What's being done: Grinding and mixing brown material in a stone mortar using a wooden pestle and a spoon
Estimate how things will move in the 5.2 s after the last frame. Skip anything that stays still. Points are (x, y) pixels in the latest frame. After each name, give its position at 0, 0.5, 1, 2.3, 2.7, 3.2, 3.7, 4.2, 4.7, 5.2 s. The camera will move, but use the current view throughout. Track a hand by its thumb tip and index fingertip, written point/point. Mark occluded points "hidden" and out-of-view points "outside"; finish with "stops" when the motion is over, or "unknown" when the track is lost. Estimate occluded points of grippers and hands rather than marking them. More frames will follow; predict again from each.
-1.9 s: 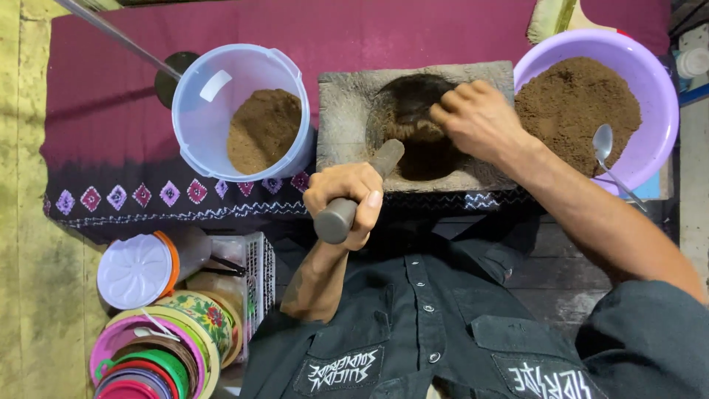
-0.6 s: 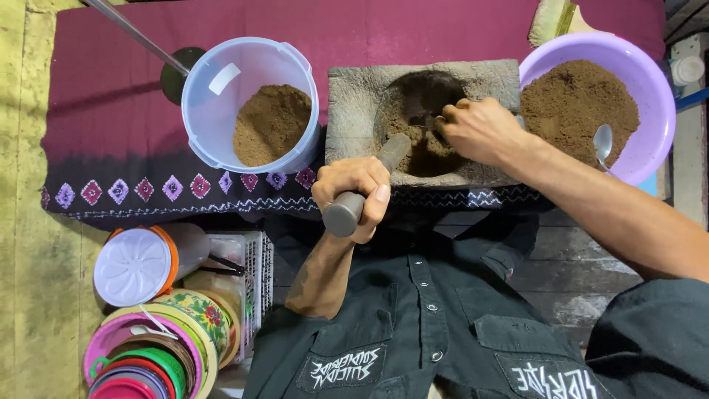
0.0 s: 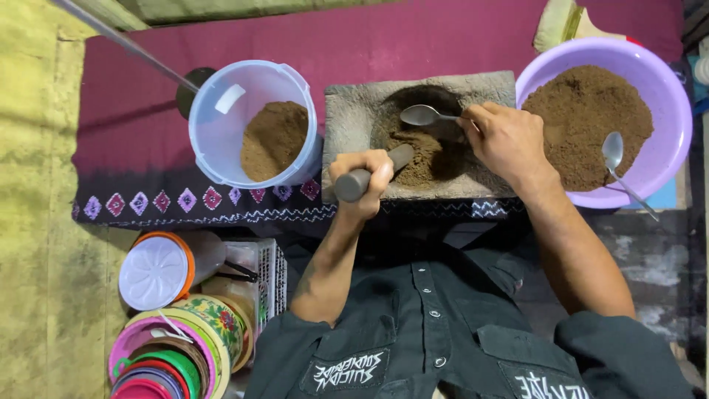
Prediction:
wooden pestle: (378, 170) (372, 204) (373, 210) (368, 202) (373, 188) (343, 209) (352, 206) (349, 202) (339, 202) (347, 201)
metal spoon: (445, 117) (446, 116) (446, 115) (445, 115) (453, 112) (447, 113) (440, 113) (437, 131) (435, 149) (424, 141)
left hand: (393, 163)/(377, 190) (384, 208)/(366, 240) (402, 215)/(383, 247) (393, 210)/(374, 240) (394, 186)/(375, 215) (360, 215)/(352, 237) (368, 212)/(358, 231) (364, 202)/(354, 229) (354, 207)/(345, 226) (362, 204)/(350, 225)
right hand: (465, 126)/(469, 123) (466, 123)/(471, 122) (465, 123)/(472, 122) (466, 121)/(470, 121) (480, 120)/(478, 115) (459, 123)/(474, 118) (464, 118)/(466, 104) (465, 150)/(478, 155) (455, 142)/(474, 155) (453, 136)/(450, 128)

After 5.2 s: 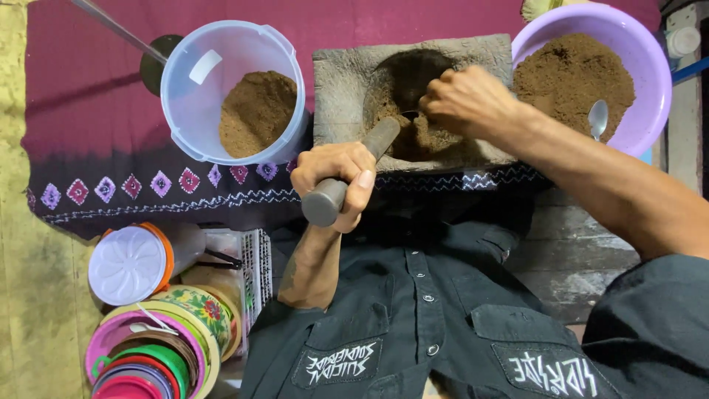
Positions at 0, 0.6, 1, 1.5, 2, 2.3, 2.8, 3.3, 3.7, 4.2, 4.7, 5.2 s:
wooden pestle: (353, 167) (374, 145) (381, 157) (385, 157) (381, 138) (370, 145) (353, 158) (347, 160) (350, 164) (376, 160) (394, 155) (422, 152)
metal spoon: (417, 112) (443, 92) (444, 91) (442, 90) (441, 91) (441, 91) (433, 99) (425, 107) (419, 113) (444, 88) stops
left hand: (371, 169)/(357, 194) (383, 146)/(377, 167) (414, 157)/(387, 190) (425, 146)/(402, 179) (413, 125)/(393, 157) (393, 132)/(378, 169) (371, 156)/(355, 180) (365, 163)/(349, 184) (371, 165)/(353, 188) (406, 165)/(385, 195) (417, 155)/(395, 181) (457, 144)/(425, 172)
right hand: (446, 105)/(443, 97) (464, 89)/(472, 91) (464, 99)/(473, 91) (460, 98)/(472, 89) (457, 99)/(472, 90) (461, 99)/(472, 93) (435, 105)/(407, 92) (446, 114)/(457, 119) (443, 100)/(420, 86) (461, 94)/(469, 82) (456, 90)/(463, 82) (455, 88)/(467, 83)

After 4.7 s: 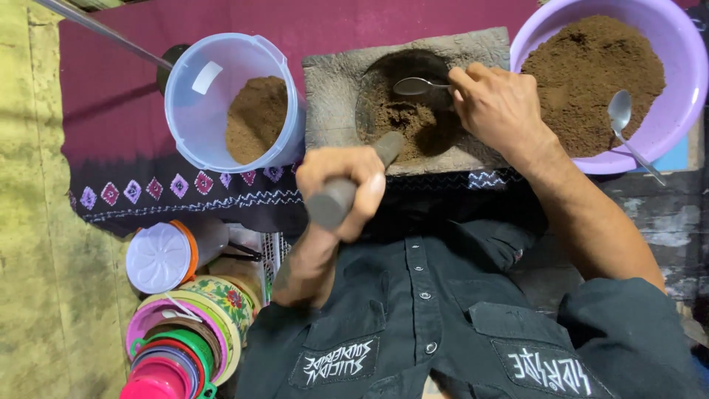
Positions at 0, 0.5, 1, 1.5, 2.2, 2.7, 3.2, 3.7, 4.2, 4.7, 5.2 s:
wooden pestle: (358, 176) (386, 173) (398, 163) (400, 150) (353, 179) (334, 188) (329, 195) (358, 161) (363, 155) (351, 163) (318, 187)
metal spoon: (436, 86) (435, 87) (437, 85) (437, 85) (410, 99) (425, 97) (441, 96) (440, 91) (437, 93) (445, 89) (418, 91)
left hand: (379, 177)/(361, 201) (419, 167)/(391, 192) (432, 156)/(412, 179) (434, 138)/(416, 163) (373, 178)/(357, 201) (350, 191)/(339, 217) (357, 201)/(339, 235) (382, 154)/(369, 182) (386, 141)/(372, 172) (375, 156)/(360, 185) (335, 195)/(330, 218)
right hand: (453, 90)/(461, 80) (451, 88)/(464, 83) (452, 86)/(464, 79) (453, 85)/(466, 82) (443, 92)/(427, 79) (451, 119)/(455, 117) (466, 100)/(469, 98) (462, 98)/(469, 98) (455, 96)/(471, 94) (469, 98)/(473, 96) (470, 82)/(438, 74)

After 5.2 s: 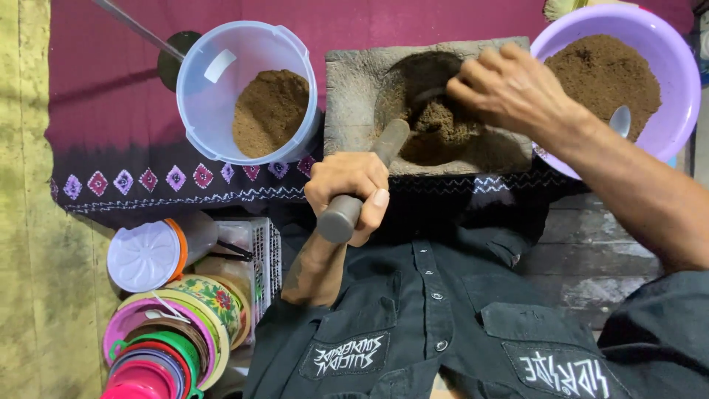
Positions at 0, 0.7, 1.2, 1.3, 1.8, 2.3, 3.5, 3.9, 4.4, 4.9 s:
wooden pestle: (367, 177) (379, 178) (395, 167) (402, 144) (409, 172) (395, 167) (375, 178) (397, 163) (405, 179) (384, 174)
metal spoon: (439, 93) (450, 89) (459, 85) (458, 86) (459, 83) (461, 81) (451, 106) (458, 85) (457, 83) (465, 85)
left hand: (387, 186)/(375, 210) (399, 182)/(386, 209) (423, 173)/(405, 193) (431, 138)/(410, 163) (434, 175)/(412, 196) (420, 170)/(399, 200) (397, 186)/(381, 209) (422, 168)/(400, 190) (434, 189)/(411, 214) (403, 186)/(382, 206)
right hand: (491, 87)/(461, 77) (460, 98)/(463, 91) (477, 91)/(488, 87) (475, 90)/(487, 88) (475, 84)/(495, 89) (477, 85)/(497, 89) (463, 100)/(483, 99) (475, 86)/(492, 91) (475, 86)/(494, 90) (483, 88)/(496, 85)

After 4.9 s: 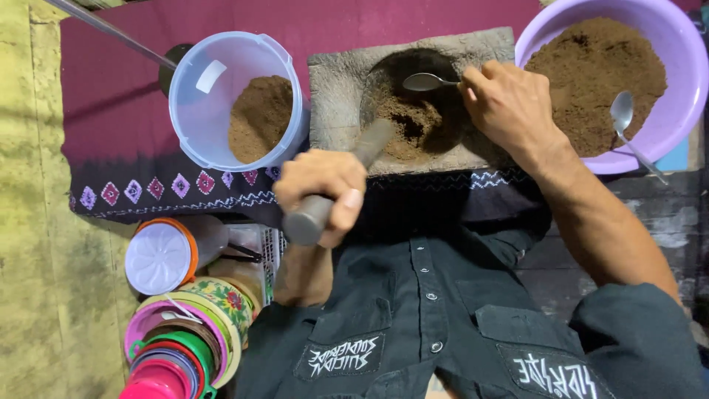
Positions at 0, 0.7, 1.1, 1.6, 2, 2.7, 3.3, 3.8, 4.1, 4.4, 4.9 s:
wooden pestle: (341, 178) (328, 176) (337, 172) (336, 198) (380, 160) (353, 170) (353, 149) (309, 191) (354, 142) (342, 157) (359, 142)
metal spoon: (445, 82) (434, 77) (436, 113) (424, 111) (453, 97) (458, 105) (432, 107) (423, 116) (446, 89) (436, 91) (423, 94)
left hand: (357, 191)/(344, 210) (343, 183)/(331, 210) (356, 173)/(343, 195) (356, 203)/(346, 227) (407, 157)/(388, 178) (376, 169)/(361, 196) (371, 137)/(357, 169) (320, 200)/(313, 213) (372, 136)/(361, 162) (371, 148)/(351, 179) (389, 130)/(376, 164)
right hand: (463, 84)/(476, 80) (474, 79)/(462, 64) (463, 100)/(464, 104) (440, 96)/(457, 113) (468, 86)/(484, 93) (485, 103)/(499, 104) (456, 99)/(458, 104) (435, 113)/(442, 110) (470, 92)/(467, 84) (449, 113)/(436, 102) (448, 94)/(441, 86)

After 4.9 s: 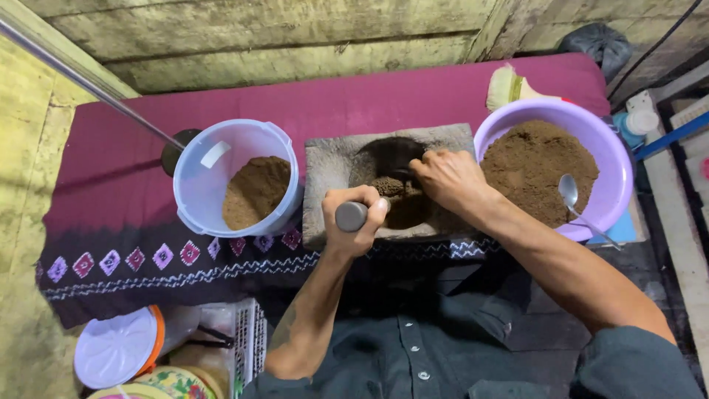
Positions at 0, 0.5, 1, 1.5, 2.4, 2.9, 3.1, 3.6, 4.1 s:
wooden pestle: (359, 207) (356, 210) (356, 221) (361, 227) (331, 228) (329, 229) (330, 229) (332, 224) (341, 221)
metal spoon: (408, 174) (438, 175) (439, 173) (430, 166) (392, 188) (406, 180) (412, 177) (398, 208) (434, 175)
left hand: (385, 197)/(374, 226) (374, 197)/(359, 224) (382, 215)/(365, 241) (383, 219)/(364, 249) (341, 226)/(332, 255) (340, 228)/(331, 256) (341, 228)/(333, 255) (338, 223)/(332, 249) (357, 216)/(345, 246)
right hand: (429, 174)/(422, 168) (457, 176)/(460, 170) (459, 173)/(461, 170) (455, 173)/(454, 171) (421, 180)/(405, 176) (424, 196)/(437, 194) (428, 183)/(439, 183) (416, 200)/(412, 193) (450, 180)/(461, 180)

